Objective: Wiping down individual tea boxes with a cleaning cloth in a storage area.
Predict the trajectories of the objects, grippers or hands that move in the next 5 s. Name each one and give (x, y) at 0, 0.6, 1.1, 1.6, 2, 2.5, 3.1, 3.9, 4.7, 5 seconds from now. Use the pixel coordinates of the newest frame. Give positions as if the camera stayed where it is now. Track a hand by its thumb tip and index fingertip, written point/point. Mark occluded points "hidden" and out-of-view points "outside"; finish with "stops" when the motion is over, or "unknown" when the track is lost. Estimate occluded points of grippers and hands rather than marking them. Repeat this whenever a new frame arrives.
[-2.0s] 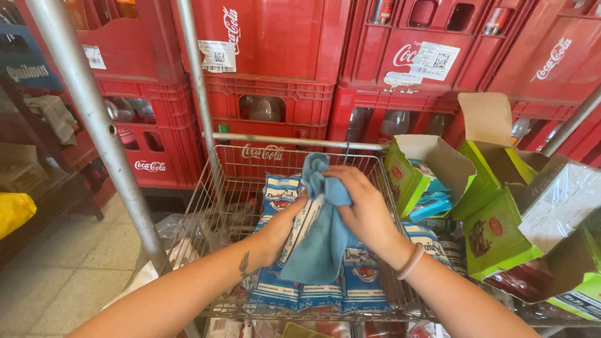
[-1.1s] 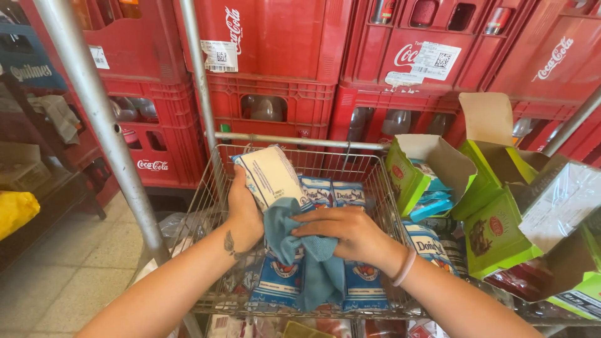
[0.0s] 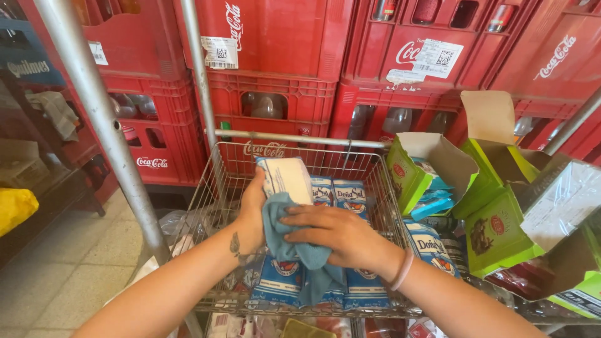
blue cleaning cloth: (300, 247) (332, 266) (327, 235) (321, 253) (331, 228) (336, 224) (337, 228) (339, 231) (343, 249) (352, 238)
blue and white Doña Sal packet: (286, 188) (285, 196) (326, 181) (283, 186) (276, 185) (251, 189) (249, 195) (251, 203) (243, 195) (243, 195)
left hand: (271, 165)/(291, 172) (259, 164)/(285, 171) (293, 181)/(307, 209) (266, 167)/(274, 179) (271, 156)/(275, 173) (265, 163)/(254, 175) (253, 170)/(243, 179) (248, 187)/(236, 184) (306, 209)/(295, 218) (306, 222)/(302, 222)
right hand: (299, 244)/(287, 237) (300, 240)/(303, 195) (334, 179)/(336, 194) (309, 197)/(311, 210) (330, 182)/(334, 173) (334, 184)/(340, 176) (332, 192)/(336, 184) (336, 191)/(340, 187) (324, 247)/(327, 214) (353, 244)/(352, 194)

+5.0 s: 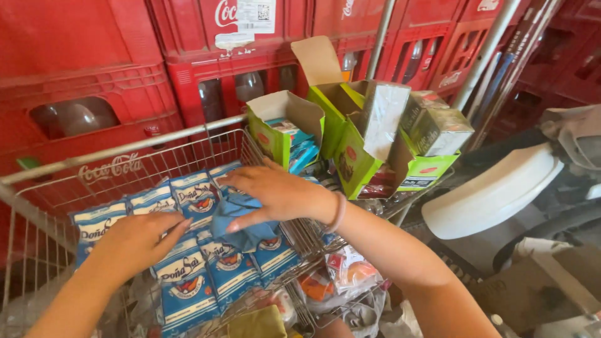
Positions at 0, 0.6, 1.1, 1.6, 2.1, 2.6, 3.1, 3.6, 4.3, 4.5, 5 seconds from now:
blue cleaning cloth: (244, 218) (247, 221) (247, 221) (247, 221) (247, 221) (247, 221) (247, 221) (247, 221) (243, 225) (206, 180) (171, 260)
blue and white Doña Sal packet: (312, 183) (319, 203) (318, 203) (325, 191) (336, 184) (207, 199) (139, 203) (139, 202) (127, 212) (127, 214) (174, 211)
left hand: (186, 229)/(184, 230) (190, 233)/(189, 235) (189, 230)/(192, 234) (190, 232)/(190, 236) (194, 228)/(181, 240) (129, 188)/(192, 219) (100, 185)/(125, 198) (97, 180)/(134, 192) (50, 204)/(108, 199) (48, 207)/(114, 199) (118, 210)/(158, 212)
right hand: (233, 232)/(216, 182) (325, 243)/(322, 194) (321, 245)/(319, 186) (337, 185)/(329, 170) (366, 161)/(327, 160) (220, 195)/(198, 176) (148, 265)/(123, 227) (182, 241)/(152, 217) (232, 231)/(203, 228) (210, 188)/(175, 153) (187, 313)/(145, 297)

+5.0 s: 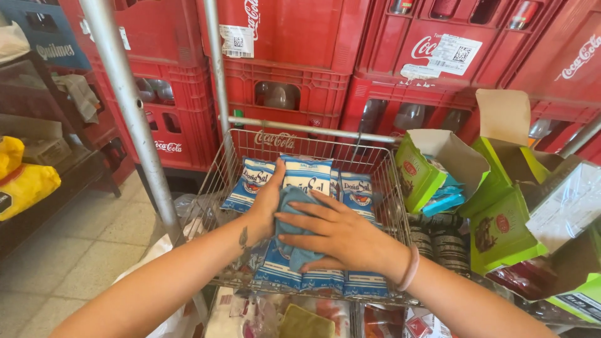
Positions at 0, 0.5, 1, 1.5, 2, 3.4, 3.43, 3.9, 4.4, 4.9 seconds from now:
blue cleaning cloth: (297, 225) (344, 184) (295, 228) (322, 195) (355, 182) (333, 199) (331, 199) (302, 231) (336, 235) (336, 243)
blue and white Doña Sal packet: (306, 192) (311, 213) (303, 198) (319, 234) (315, 223) (310, 215) (311, 216) (298, 188) (285, 181) (300, 185)
left hand: (280, 171)/(297, 187) (300, 165)/(319, 186) (277, 176)/(300, 192) (300, 165)/(321, 186) (319, 182)/(321, 203) (297, 174)/(313, 192) (298, 176)/(314, 192) (272, 172)/(294, 184) (249, 159)/(276, 164) (269, 156)/(298, 166)
right hand: (296, 270)/(280, 238) (335, 186)/(333, 164) (305, 247)/(286, 236) (321, 212)/(308, 188) (350, 171)/(353, 157) (332, 190)/(332, 160) (326, 195)/(324, 164) (304, 243)/(287, 232) (323, 192)/(332, 178) (307, 207)/(315, 208)

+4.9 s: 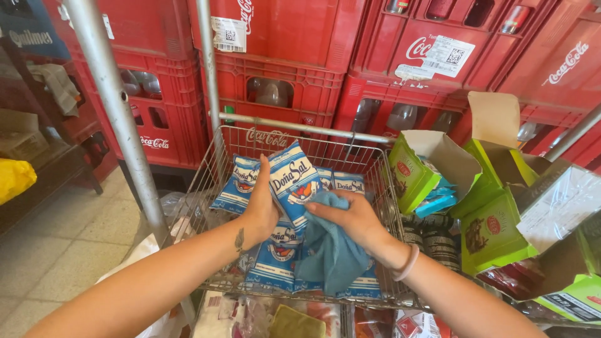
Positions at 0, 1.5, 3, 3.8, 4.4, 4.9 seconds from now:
blue cleaning cloth: (331, 244) (350, 196) (298, 235) (338, 223) (324, 200) (295, 223)
blue and white Doña Sal packet: (295, 184) (293, 196) (299, 193) (308, 225) (299, 202) (281, 179)
left hand: (263, 154)/(292, 165) (279, 158)/(293, 176) (274, 171)/(300, 189) (306, 179)/(315, 200) (282, 163)/(289, 181) (250, 154)/(266, 167)
right hand: (303, 208)/(310, 208) (350, 169)/(366, 149) (322, 245)/(284, 241) (324, 189)/(319, 172) (319, 203)/(309, 182) (305, 238)/(292, 232)

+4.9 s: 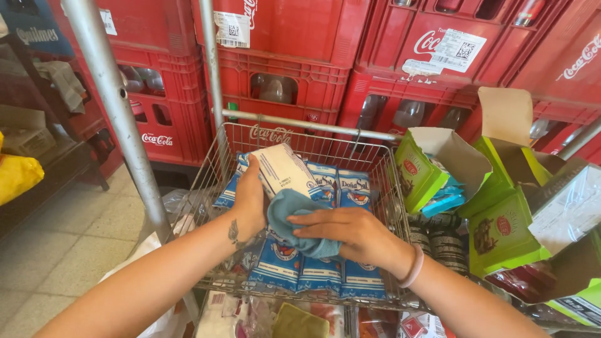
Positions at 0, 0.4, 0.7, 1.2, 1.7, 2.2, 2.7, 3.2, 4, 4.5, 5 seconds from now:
blue cleaning cloth: (299, 223) (337, 218) (328, 230) (335, 248) (349, 249) (351, 233) (342, 241) (362, 227) (361, 237) (365, 241) (370, 242)
blue and white Doña Sal packet: (285, 178) (310, 214) (304, 225) (284, 181) (314, 189) (333, 175) (306, 171) (277, 187) (232, 244) (235, 250) (231, 241)
left hand: (253, 152)/(270, 165) (317, 183)/(320, 195) (310, 181)/(315, 192) (253, 157)/(269, 165) (287, 162)/(304, 187) (306, 165)/(322, 205) (303, 160)/(291, 166) (282, 165)/(273, 170) (247, 231)/(235, 227) (254, 242)/(231, 213) (278, 220)/(265, 203)
right hand: (309, 239)/(296, 233) (333, 187)/(331, 164) (309, 217)/(302, 188) (299, 243)/(310, 200) (317, 214)/(329, 192) (343, 174)/(355, 196) (312, 187)/(317, 195) (346, 174)/(347, 182) (340, 186)/(339, 187) (336, 194)/(337, 190) (341, 200)/(343, 190)

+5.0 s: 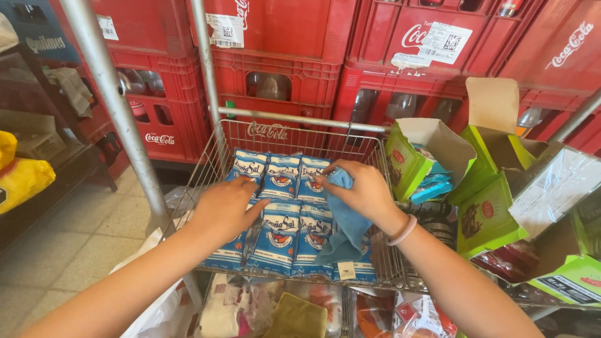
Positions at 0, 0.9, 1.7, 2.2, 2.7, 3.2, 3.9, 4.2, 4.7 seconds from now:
blue cleaning cloth: (345, 218) (348, 226) (356, 189) (424, 227) (433, 254) stops
green Mate Cocido tea box: (549, 188) (549, 188) (549, 188) (549, 188) (549, 188) (541, 178) (470, 95) (369, 146) (351, 160)
left hand: (264, 202)/(253, 188) (316, 192)/(311, 193) (311, 189)/(303, 190) (314, 197)/(304, 199) (314, 202)/(310, 201) (314, 201)/(309, 201) (336, 204)/(332, 153) (336, 210)/(317, 125) (324, 193)/(324, 143)
right hand: (320, 182)/(324, 173) (327, 199)/(327, 180) (345, 169)/(353, 154) (419, 238)/(423, 212) (412, 222)/(434, 198) (516, 163)/(586, 143) (494, 97)/(560, 61) (397, 143)/(411, 125) (380, 194)/(402, 161)

